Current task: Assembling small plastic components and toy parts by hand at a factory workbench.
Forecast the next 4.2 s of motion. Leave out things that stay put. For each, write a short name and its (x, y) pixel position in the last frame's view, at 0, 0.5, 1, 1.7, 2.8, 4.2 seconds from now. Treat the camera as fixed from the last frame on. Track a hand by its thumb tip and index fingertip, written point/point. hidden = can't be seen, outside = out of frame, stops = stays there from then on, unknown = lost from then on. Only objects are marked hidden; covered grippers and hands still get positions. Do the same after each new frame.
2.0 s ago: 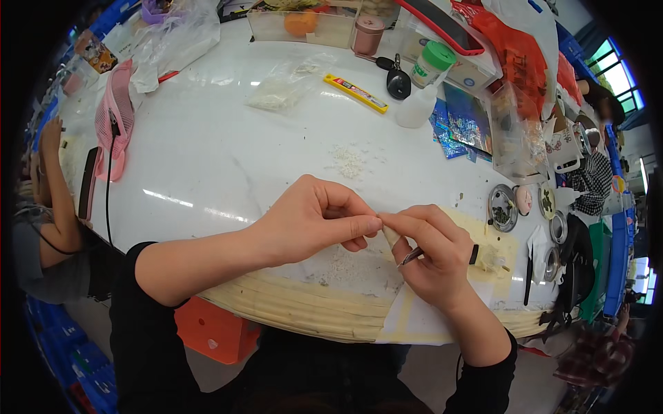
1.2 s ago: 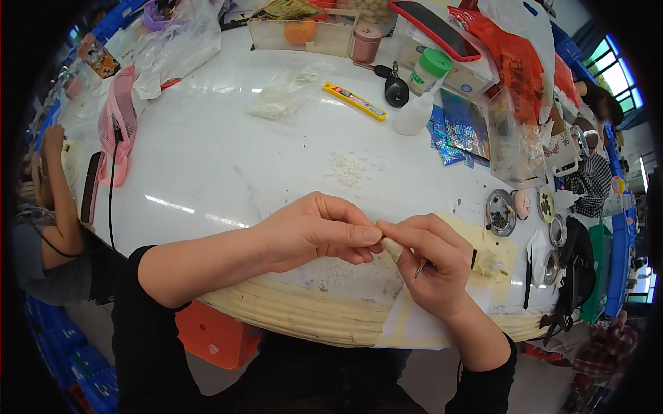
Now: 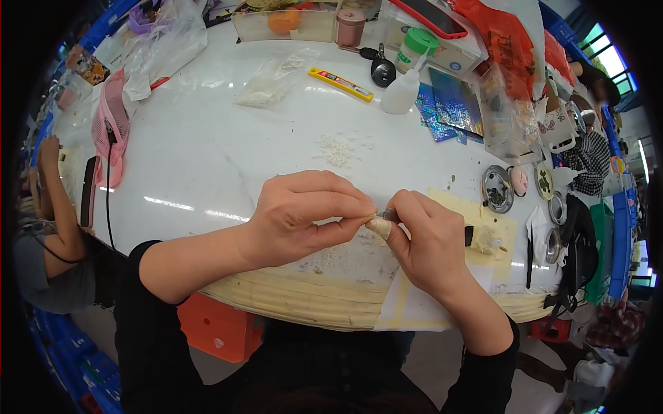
tiny white plastic part: (374, 216) (374, 217) (374, 220) (372, 219) (326, 134) hidden
left hand: (353, 216)/(369, 209) (350, 217)/(369, 210) (352, 216)/(370, 212) (352, 217)/(367, 213) (320, 139)/(319, 134) (331, 219)/(333, 215)

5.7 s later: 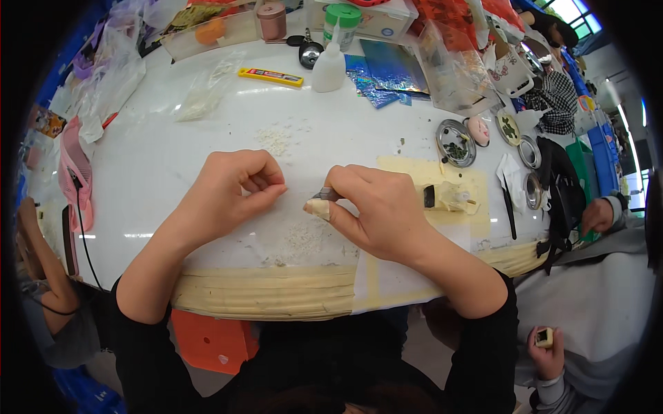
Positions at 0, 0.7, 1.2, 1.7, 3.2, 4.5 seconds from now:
small metal craft blade: (326, 194) (319, 223) (317, 215) (312, 227) (334, 217) (328, 215)
tiny white plastic part: (287, 189) (290, 203) (296, 196) (287, 181) (301, 187) (299, 195)
left hand: (281, 193)/(275, 187) (294, 213)/(275, 195) (291, 198)/(290, 201) (278, 183)/(286, 182) (295, 193)/(300, 197) (295, 202)/(298, 200)
right hand: (317, 208)/(339, 197) (317, 221)/(302, 210) (316, 209)/(312, 196) (324, 212)/(296, 184) (325, 208)/(302, 188) (329, 207)/(300, 189)

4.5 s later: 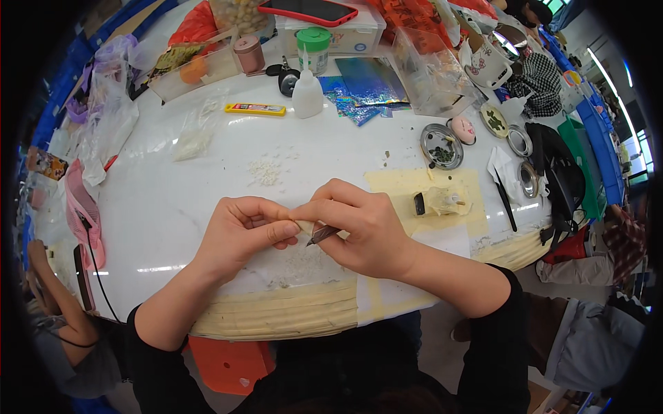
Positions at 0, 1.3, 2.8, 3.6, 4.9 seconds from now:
small metal craft blade: (322, 234) (321, 203) (306, 216) (302, 216) (323, 210)
left hand: (290, 226)/(293, 223) (286, 212)/(289, 215) (281, 220)/(286, 212) (280, 219)/(285, 211) (291, 224)/(297, 215)
right hand: (323, 226)/(293, 213) (324, 218)/(307, 196) (313, 225)/(310, 215) (310, 224)/(307, 214) (318, 219)/(337, 209)

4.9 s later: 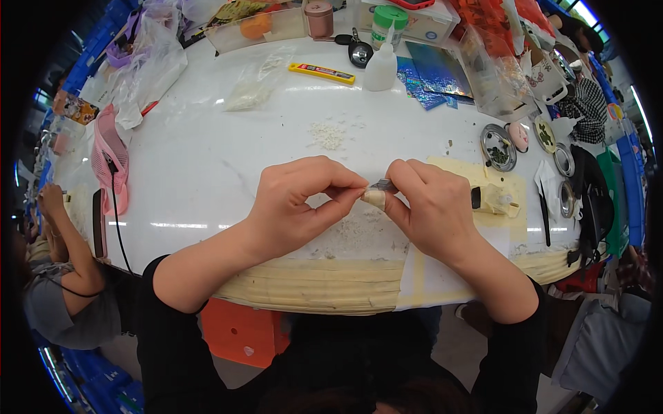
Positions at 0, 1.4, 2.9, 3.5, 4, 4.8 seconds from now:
right hand: (376, 194)/(399, 187) (377, 197)/(382, 177) (389, 197)/(395, 190) (383, 196)/(398, 190) unknown

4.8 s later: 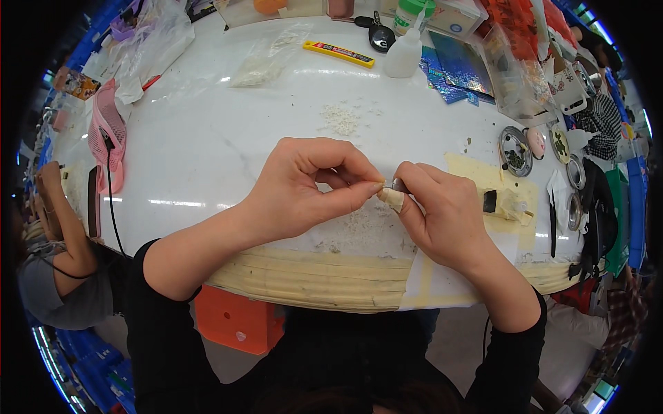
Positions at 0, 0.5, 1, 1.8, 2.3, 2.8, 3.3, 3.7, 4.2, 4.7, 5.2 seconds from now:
small metal craft blade: (399, 184) (422, 218) (416, 199) (399, 175) (399, 176) (408, 170) (415, 168) (425, 204) (425, 194) (406, 201) (419, 199)
tiny white plastic part: (385, 183) (374, 159) (376, 165) (385, 177) (385, 180) (383, 180) (383, 179) (385, 176) (393, 162) (379, 146) (378, 163)
left hand: (366, 191)/(371, 184) (365, 160)/(363, 165) (368, 165)/(364, 170) (374, 172)/(381, 178) (373, 176)/(380, 179) (371, 176)/(378, 179) (373, 179)/(373, 182) (378, 180)/(377, 185) (368, 182)/(384, 165) (366, 181)/(382, 156) (368, 174)/(376, 168)
right hand: (392, 194)/(404, 190) (404, 200)/(390, 168) (407, 200)/(390, 160) (405, 182)/(406, 176) (406, 184)/(407, 178) (407, 181)/(409, 173) (409, 183)/(408, 171) (412, 196)/(395, 175) (406, 183)/(405, 164) (404, 187)/(386, 151) (413, 193)/(381, 152)

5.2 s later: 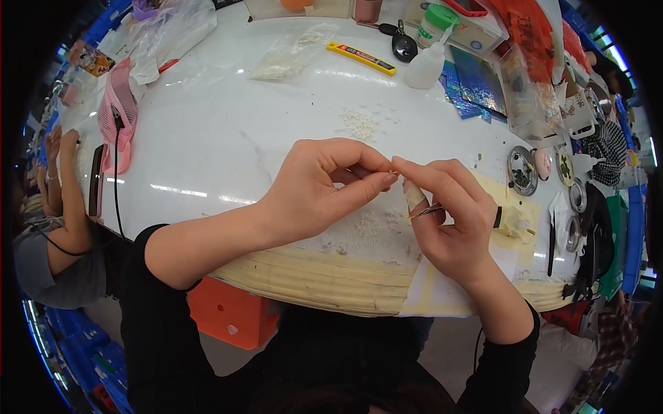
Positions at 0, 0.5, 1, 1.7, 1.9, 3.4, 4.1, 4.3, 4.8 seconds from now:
small metal craft blade: (430, 209) (426, 209) (417, 186) (414, 189) (414, 188) (413, 193) (412, 193) (412, 196) (419, 190)
tiny white plastic part: (394, 170) (390, 163) (396, 181) (398, 189) (398, 189) hidden (400, 194) (399, 196) (356, 128)
left hand: (383, 180)/(391, 175) (380, 174)/(390, 170) (376, 183)/(394, 172) (374, 188)/(393, 181) (373, 190)/(393, 183) unknown
right hand: (423, 202)/(400, 160) (418, 204)/(396, 159) (395, 202)/(421, 186) (412, 194)/(426, 191) (402, 195)/(423, 191) (402, 200)/(421, 192) (411, 199)/(427, 195) (403, 201)/(421, 197) (404, 199)/(430, 195)

